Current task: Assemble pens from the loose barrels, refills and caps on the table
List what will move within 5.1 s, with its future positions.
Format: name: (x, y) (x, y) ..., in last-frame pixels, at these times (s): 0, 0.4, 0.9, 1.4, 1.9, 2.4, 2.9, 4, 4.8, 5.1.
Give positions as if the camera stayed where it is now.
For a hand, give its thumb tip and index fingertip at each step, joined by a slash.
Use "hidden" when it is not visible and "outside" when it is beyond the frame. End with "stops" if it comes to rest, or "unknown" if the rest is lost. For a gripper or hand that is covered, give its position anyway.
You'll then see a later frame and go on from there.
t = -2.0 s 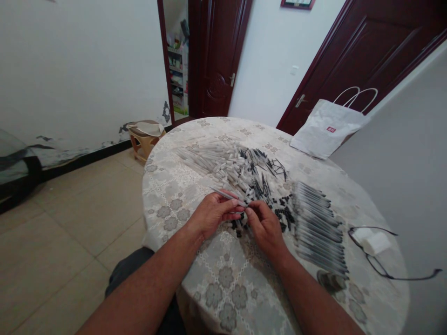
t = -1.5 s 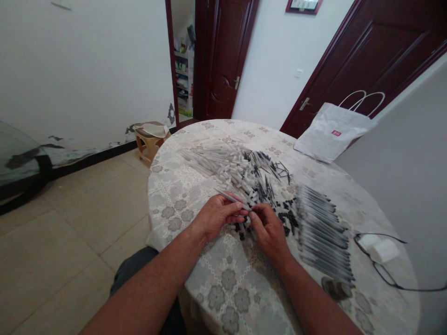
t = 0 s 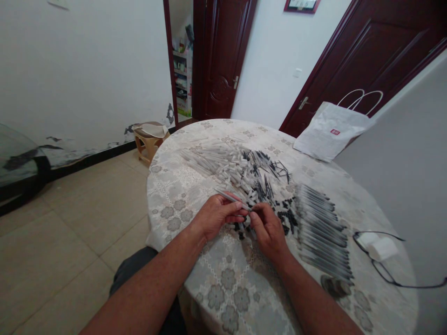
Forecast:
translucent pen: (233, 201) (234, 201) (234, 200) (244, 194) (243, 198) (242, 200) (240, 198) (235, 201) (234, 204) (237, 202)
clear pen cap: hidden hidden hidden hidden (221, 204) (218, 195) (218, 190) (224, 190) (225, 194) (229, 192)
left hand: (245, 205)/(242, 204) (247, 206)/(242, 206) (242, 205)/(241, 208) (220, 218)/(224, 212) (220, 209)/(222, 208) (221, 198)/(220, 196) (220, 190)/(222, 189) (222, 184)/(224, 188) (225, 187)/(228, 190) (231, 189)/(233, 192)
right hand: (254, 214)/(252, 215) (255, 213)/(252, 223) (251, 215)/(249, 216) (261, 209)/(261, 208) (261, 209)/(262, 208) (266, 207)/(261, 204) (264, 207)/(260, 204) (247, 220)/(241, 209) (246, 219)/(240, 216) (248, 219)/(244, 218)

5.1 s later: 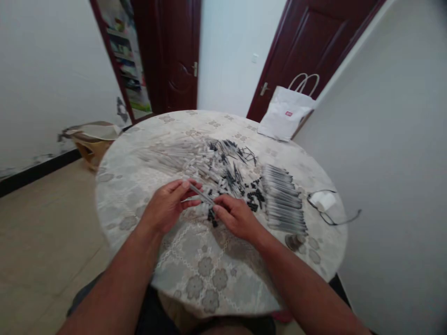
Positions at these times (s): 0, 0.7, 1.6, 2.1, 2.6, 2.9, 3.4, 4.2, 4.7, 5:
translucent pen: (203, 195) (288, 217) hidden hidden hidden hidden hidden hidden hidden hidden
clear pen cap: (193, 187) (275, 215) hidden hidden hidden hidden hidden hidden hidden hidden
translucent pen barrel: hidden hidden hidden hidden hidden hidden (172, 183) (155, 178) (159, 180) (176, 183)
black ink refill: hidden hidden hidden hidden hidden (237, 177) (233, 178) (213, 184) (212, 187) (203, 191)
left hand: (194, 184)/(199, 186) (204, 191)/(202, 192) (189, 182)/(188, 184) (188, 196)/(189, 193) (193, 209)/(193, 208) (191, 208)/(190, 209) (177, 185)/(177, 185) (157, 172)/(157, 175) (162, 174)/(163, 177) (173, 177)/(177, 182)
right hand: (217, 209)/(213, 209) (303, 219)/(299, 217) (269, 212)/(264, 210) (237, 192)/(239, 190) (237, 192)/(239, 194) (240, 191)/(240, 192) (235, 187)/(233, 188) (230, 191)/(227, 192) (228, 193)/(226, 194) (220, 198)/(218, 198)

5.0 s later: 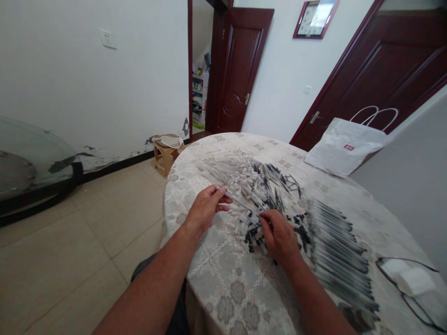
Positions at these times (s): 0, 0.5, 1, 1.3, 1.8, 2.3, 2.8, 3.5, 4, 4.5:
translucent pen barrel: (227, 195) (240, 208) (239, 205) (224, 193) (226, 195) (226, 194) (227, 196) (240, 205) stops
black ink refill: (245, 207) (242, 210) (239, 204) (224, 192) (226, 194) (226, 194) (227, 195) (239, 205) (240, 205) hidden
left hand: (227, 188)/(227, 194) (243, 204)/(242, 207) (240, 200)/(239, 203) (229, 191)/(229, 195) (232, 193)/(229, 196) (233, 193)/(230, 197) (234, 193)/(231, 198) (245, 205)/(244, 204) (246, 206)/(244, 204) (249, 208)/(246, 206)
right hand: (263, 220)/(260, 219) (257, 224)/(257, 223) (264, 219)/(262, 218) (253, 241)/(249, 239) (243, 243)/(242, 241) (266, 225)/(264, 219) (260, 233)/(256, 229) (259, 219)/(260, 216) stops

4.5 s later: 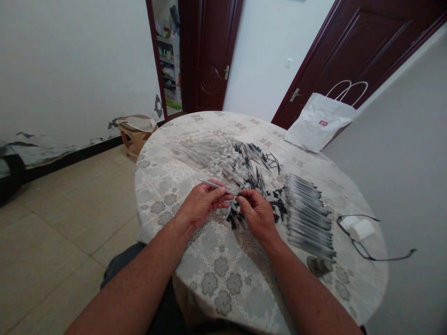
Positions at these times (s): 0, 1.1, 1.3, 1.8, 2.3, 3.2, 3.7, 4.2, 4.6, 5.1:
translucent pen barrel: (218, 188) (221, 189) (221, 189) (222, 189) (220, 190) (221, 191) (237, 178) stops
left hand: (228, 189)/(225, 188) (230, 190)/(228, 190) (230, 191)/(228, 191) (230, 192)/(229, 191) (230, 192)/(228, 192) (229, 194)/(228, 195) (218, 211)/(219, 207) (221, 209)/(222, 204) (219, 212)/(222, 207) (208, 199)/(215, 197)
right hand: (240, 199)/(239, 196) (242, 200)/(241, 200) (246, 197)/(241, 209) (243, 199)/(240, 209) (243, 199)/(241, 211) (239, 202)/(237, 202) (251, 194)/(251, 192) stops

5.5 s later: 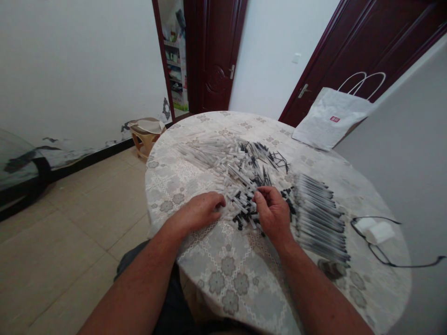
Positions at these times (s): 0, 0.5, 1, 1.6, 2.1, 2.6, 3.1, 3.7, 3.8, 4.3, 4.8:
translucent pen barrel: (242, 179) (239, 182) (229, 188) (228, 192) (228, 190) (236, 199) (322, 238) (315, 251) (318, 252) hidden hidden
clear pen cap: hidden (220, 186) (208, 176) (216, 179) (216, 179) (226, 189) (306, 231) (301, 245) (303, 246) hidden hidden
left hand: (217, 213)/(225, 209) (217, 195)/(222, 188) (204, 173)/(203, 170) (212, 175)/(211, 171) (216, 177)/(217, 173) (229, 187)/(229, 183) (232, 187)/(230, 186) (229, 185)/(227, 185) (228, 184)/(225, 183) (219, 180)/(217, 181) (217, 186)/(218, 187)
right hand: (257, 194)/(257, 192) (256, 196)/(255, 194) (247, 202)/(247, 200) (241, 207)/(238, 200) (242, 202)/(240, 203) (251, 216)/(250, 218) (351, 252)/(345, 248) (347, 263)/(338, 259) (347, 258)/(339, 255) (270, 200)/(267, 201) (260, 191)/(259, 187)

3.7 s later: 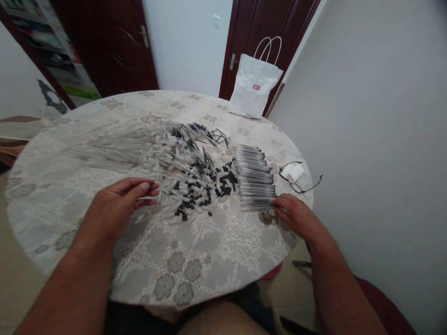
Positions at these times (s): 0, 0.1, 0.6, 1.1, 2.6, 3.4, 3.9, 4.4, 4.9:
translucent pen barrel: hidden hidden hidden hidden hidden (139, 184) (136, 185) (131, 182) (130, 186)
black ink refill: hidden hidden hidden hidden hidden hidden (203, 172) (177, 186) (169, 187)
left hand: (152, 185)/(152, 184) (149, 183)/(150, 183) (135, 183)/(137, 184) (139, 189)/(144, 189) (150, 193)/(155, 192) (143, 180)/(147, 184) (144, 183)/(145, 184) (136, 180)/(138, 183) (140, 180)/(141, 184)
right hand: (277, 209)/(272, 208) (276, 205)/(272, 205) (209, 183)/(209, 184) (200, 177)/(199, 173) (188, 193)/(191, 194) (210, 180)/(209, 179) (208, 186)/(210, 187) (195, 190)/(195, 192) (189, 192)/(188, 194)

